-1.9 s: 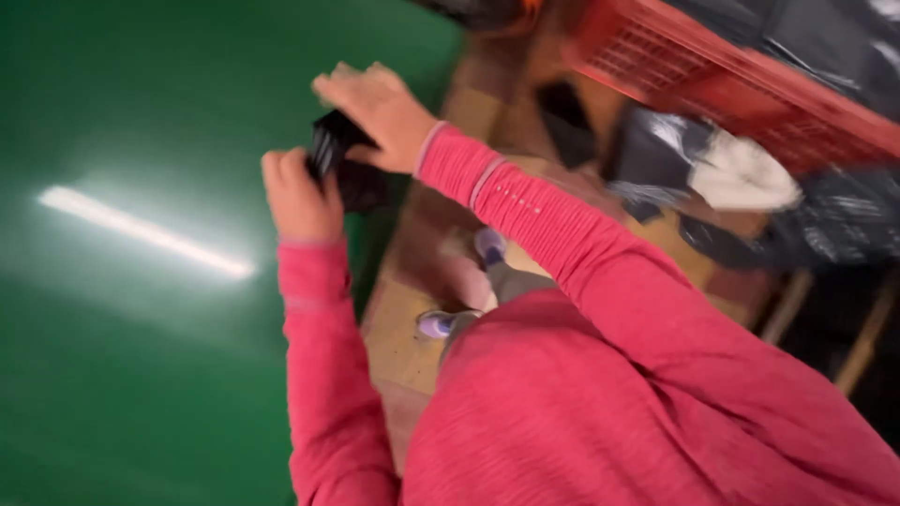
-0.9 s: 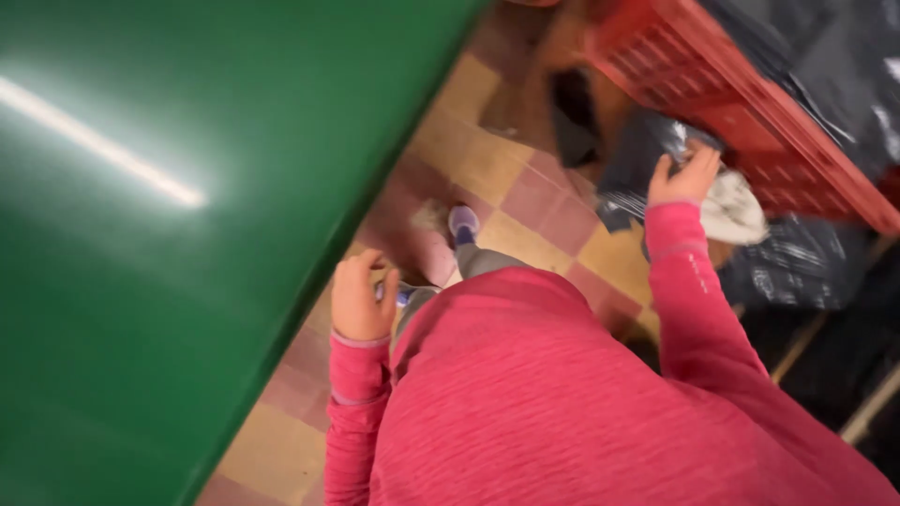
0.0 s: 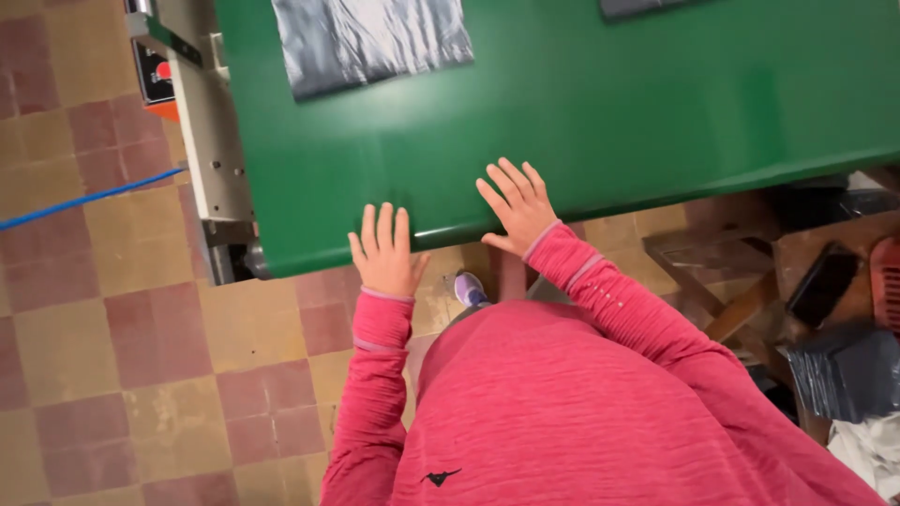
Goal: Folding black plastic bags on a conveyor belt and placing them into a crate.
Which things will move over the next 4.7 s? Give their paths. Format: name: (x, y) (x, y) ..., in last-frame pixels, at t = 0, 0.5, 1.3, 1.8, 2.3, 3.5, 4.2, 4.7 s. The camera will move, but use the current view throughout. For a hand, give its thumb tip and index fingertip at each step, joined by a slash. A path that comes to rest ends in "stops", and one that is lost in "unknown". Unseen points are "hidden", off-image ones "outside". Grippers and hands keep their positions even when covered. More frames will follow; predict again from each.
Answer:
black plastic bag: (373, 39) (402, 97) (400, 99) (411, 90) (426, 102) (419, 150) (386, 194) (386, 194)
black plastic bag: (647, 7) (647, 7) (647, 7) (647, 7) (647, 7) (647, 7) (800, 73) outside
left hand: (428, 257)/(405, 212) (355, 254)/(357, 233) (312, 37)/(300, 36) (294, 46)/(348, 57) (361, 145)/(329, 100) (409, 132)/(375, 125) (648, 249)/(671, 241) (556, 35)/(551, 28)
right hand: (486, 239)/(480, 181) (497, 232)/(490, 221) (440, 8)/outside (454, 26)/(448, 13) (500, 125)/(492, 115) (524, 237)/(514, 250) (745, 257)/(718, 233) outside

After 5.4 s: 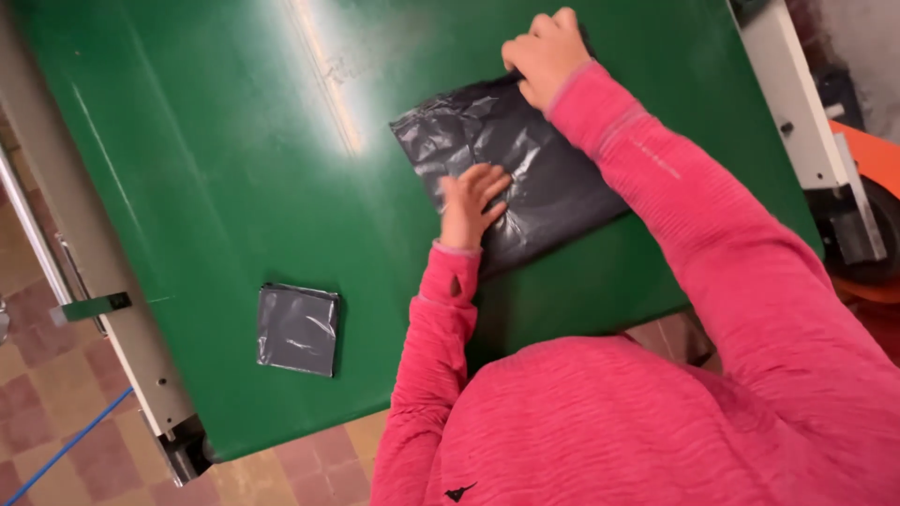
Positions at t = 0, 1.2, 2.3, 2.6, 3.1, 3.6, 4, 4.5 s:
black plastic bag: (298, 329) (298, 329) (373, 294) (389, 296) (399, 359) outside outside (787, 483)
black plastic bag: (517, 169) (563, 234) (378, 284) (397, 284) (400, 377) outside outside (800, 495)
left hand: (444, 175)/(487, 165) (499, 214)/(514, 237) (314, 317)/(295, 307) (342, 312)/(312, 298) (385, 382)/(372, 373) outside outside/(785, 502) outside/(769, 480)
right hand: (523, 83)/(517, 72) (583, 274)/(576, 271) (387, 323)/(384, 298) (401, 313)/(403, 287) (408, 397)/(411, 350) outside outside outside

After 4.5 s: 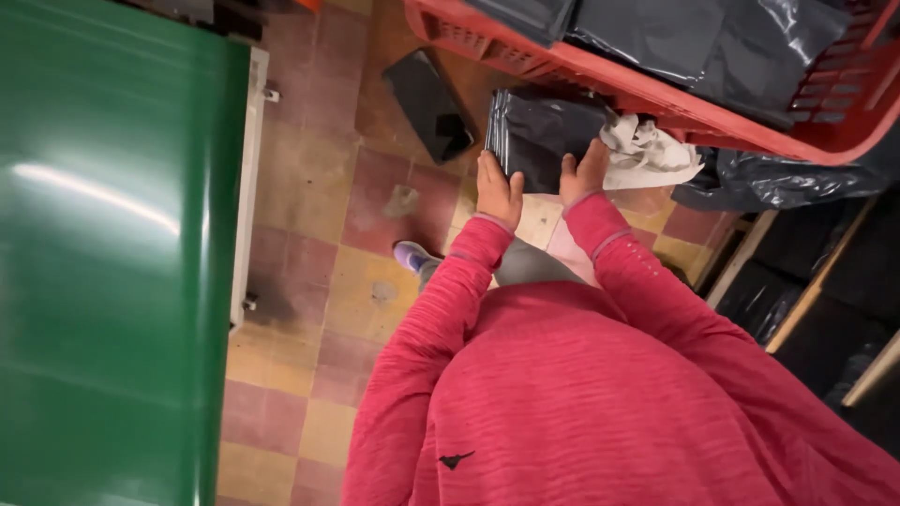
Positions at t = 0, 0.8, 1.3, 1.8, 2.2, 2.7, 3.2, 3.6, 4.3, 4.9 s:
black plastic bag: (546, 141) (484, 45) (484, 45) (484, 45) (484, 45) (484, 45) (484, 45) (484, 45) (484, 45) hidden
black plastic bag: hidden outside outside outside outside outside outside outside (38, 67) outside
left hand: (518, 175)/(487, 151) (163, 278)/(99, 280) (121, 251)/(98, 235) outside outside outside outside (2, 166)/outside outside/(1, 92) (114, 341)/(142, 341)
right hand: (568, 153)/(593, 133) (244, 194)/(224, 186) (252, 77)/(238, 63) outside outside outside outside (4, 44)/outside (89, 71)/(74, 62) (213, 225)/(227, 225)

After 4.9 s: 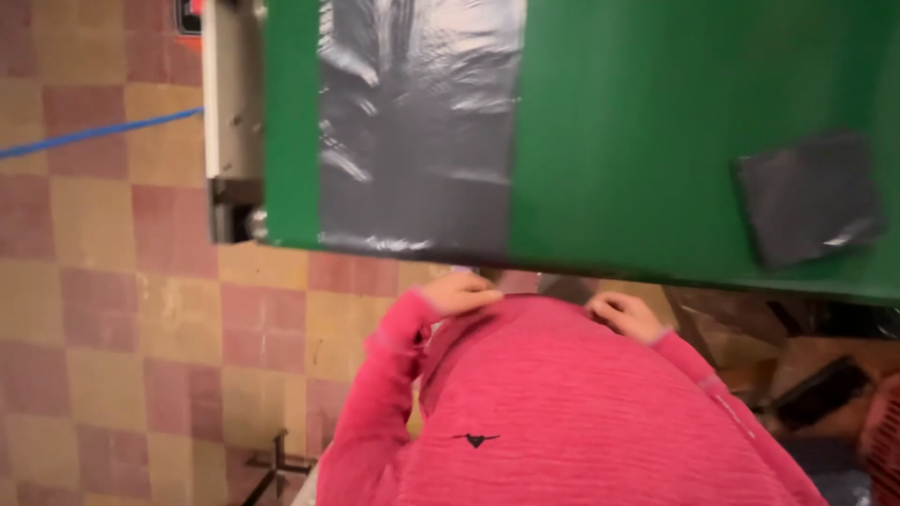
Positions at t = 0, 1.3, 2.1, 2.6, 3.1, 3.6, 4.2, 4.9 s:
black plastic bag: (809, 200) (809, 200) (809, 200) (809, 200) (809, 200) (809, 200) (690, 112) (731, 155)
black plastic bag: (419, 126) (461, 44) (449, 45) (461, 50) (479, 92) (505, 107) (684, 113) (694, 148)
left hand: (496, 296)/(486, 303) outside outside (382, 88)/(381, 86) (438, 53)/(428, 68) (486, 63)/(480, 50) (692, 64)/(674, 54) (716, 131)/(727, 112)
right hand: (597, 304)/(590, 305) outside (506, 36)/(503, 26) (448, 104)/(432, 63) (497, 105)/(495, 96) (525, 127)/(540, 124) (708, 130)/(774, 120) (731, 170)/(843, 146)

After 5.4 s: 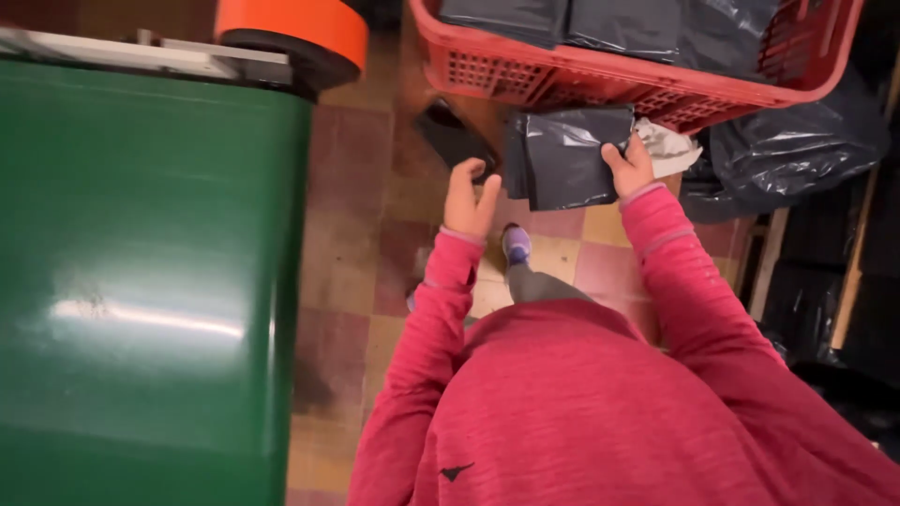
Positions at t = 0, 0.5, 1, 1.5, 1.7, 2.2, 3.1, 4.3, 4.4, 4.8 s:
black plastic bag: (574, 157) (564, 135) hidden hidden hidden hidden hidden hidden hidden hidden
black plastic bag: (574, 157) (563, 137) hidden hidden hidden hidden hidden hidden hidden hidden
thick stack of folded black plastic bags: (555, 157) (562, 141) (537, 167) (573, 249) (661, 236) (658, 142) hidden hidden hidden hidden
black plastic bag: hidden hidden (324, 326) (324, 326) (324, 326) (324, 326) (324, 326) outside outside outside
left hand: (495, 178)/(478, 159) (534, 153)/(504, 148) (528, 172)/(506, 168) (547, 269)/(531, 235) (612, 252)/(593, 187) (665, 186)/(702, 140) (326, 340)/(313, 341) outside outside outside
right hand: (604, 142)/(607, 120) (588, 126)/(595, 117) (555, 157)/(567, 146) (620, 247)/(641, 195) (704, 223)/(713, 178) (682, 143)/(678, 121) (357, 235)/(334, 215) outside outside outside

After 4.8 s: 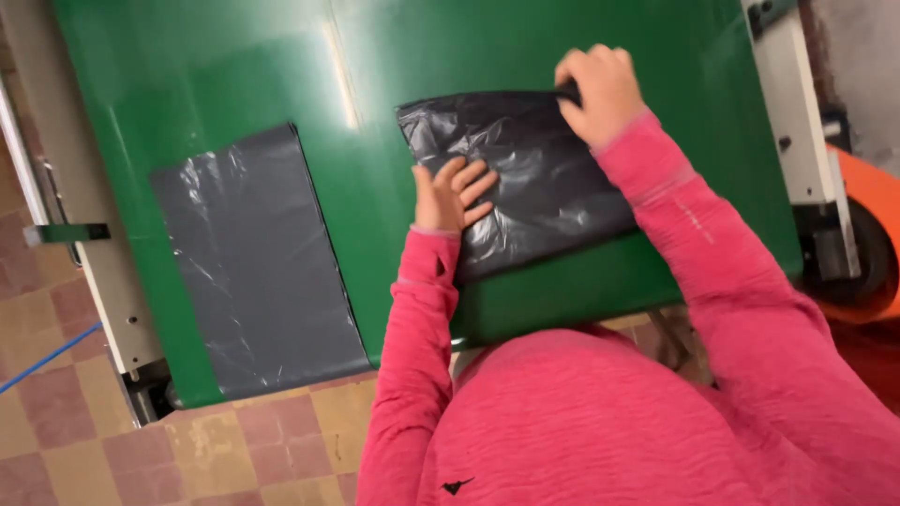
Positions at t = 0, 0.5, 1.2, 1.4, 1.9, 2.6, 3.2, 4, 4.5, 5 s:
black plastic bag: (517, 180) (544, 216) (557, 245) (551, 252) (613, 204) stops
black plastic bag: (259, 261) (259, 261) (259, 261) (259, 261) (259, 261) (317, 303) (310, 210) (289, 213) (299, 229) (336, 236)
left hand: (426, 163)/(465, 157) (462, 253)/(427, 223) (502, 229)/(512, 240) (510, 247)/(492, 244) (442, 429)/(433, 439) (263, 426)/(261, 440) (246, 206)/(231, 189) (169, 203)/(231, 182) (271, 296)/(264, 296) (293, 232)/(286, 232)
right hand: (564, 101)/(566, 86) (623, 243)/(615, 239) (583, 270)/(575, 260) (584, 271)/(569, 260) (535, 399)/(538, 402) (465, 354)/(463, 316) (357, 133)/(367, 102) (337, 231)/(323, 230) (301, 302)/(272, 285) (368, 245)/(369, 245)

